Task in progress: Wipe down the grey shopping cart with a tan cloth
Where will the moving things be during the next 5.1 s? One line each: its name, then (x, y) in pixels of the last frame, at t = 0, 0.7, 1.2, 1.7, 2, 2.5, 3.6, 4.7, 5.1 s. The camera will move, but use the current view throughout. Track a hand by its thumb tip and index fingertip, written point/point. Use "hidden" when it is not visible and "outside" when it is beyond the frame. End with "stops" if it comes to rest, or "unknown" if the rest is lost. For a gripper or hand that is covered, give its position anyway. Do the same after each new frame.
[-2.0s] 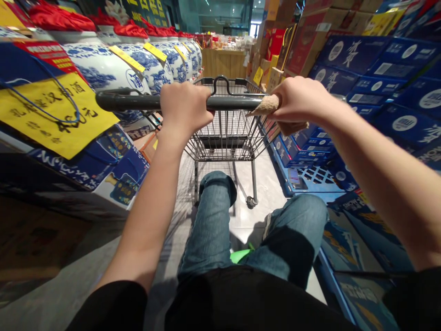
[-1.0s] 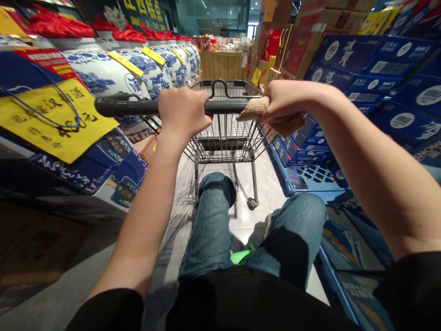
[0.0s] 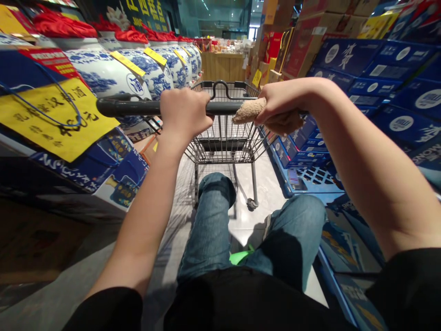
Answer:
tan cloth: (266, 116) (250, 111) (246, 111) (248, 114) (249, 112) (265, 125) (242, 120) (219, 115) (210, 116)
left hand: (221, 119)/(216, 110) (218, 119)/(215, 109) (216, 117)/(211, 110) (220, 119)/(217, 98) (251, 126)/(248, 70) (259, 122)/(268, 79) (252, 126)/(249, 119) (229, 122)/(220, 110) (222, 125)/(213, 115)
right hand: (256, 127)/(265, 121) (251, 119)/(255, 114) (247, 116)/(253, 111) (245, 125)/(249, 117) (243, 125)/(234, 97) (257, 119)/(249, 111) (274, 122)/(279, 117) (272, 121)/(281, 118) (273, 120)/(284, 120)

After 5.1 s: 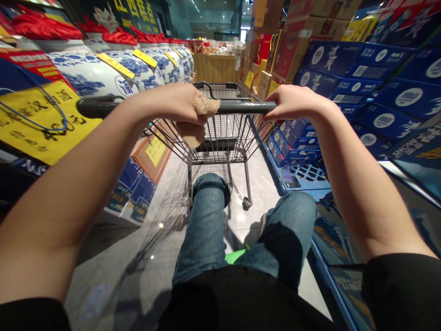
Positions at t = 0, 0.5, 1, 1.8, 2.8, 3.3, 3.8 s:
tan cloth: (198, 118) (192, 117) (185, 114) (173, 111) stops
left hand: (210, 126)/(201, 117) (197, 122)/(188, 117) unknown

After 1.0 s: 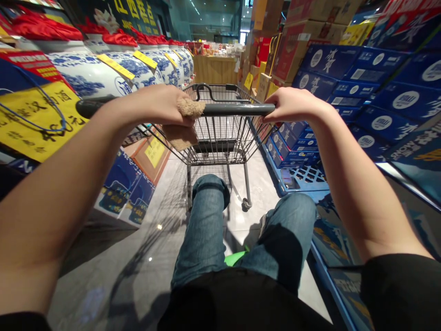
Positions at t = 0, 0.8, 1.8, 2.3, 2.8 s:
tan cloth: (186, 116) (174, 113) stops

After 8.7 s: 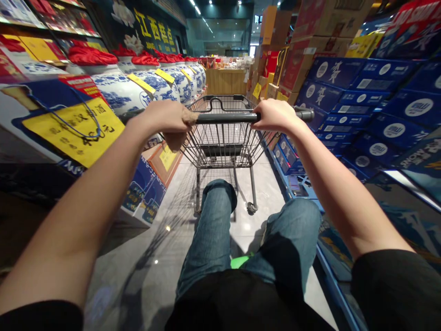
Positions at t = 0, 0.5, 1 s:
tan cloth: (181, 127) (197, 129) (211, 127)
left hand: (188, 130)/(183, 126) (208, 133)/(203, 126) (219, 131)/(214, 123)

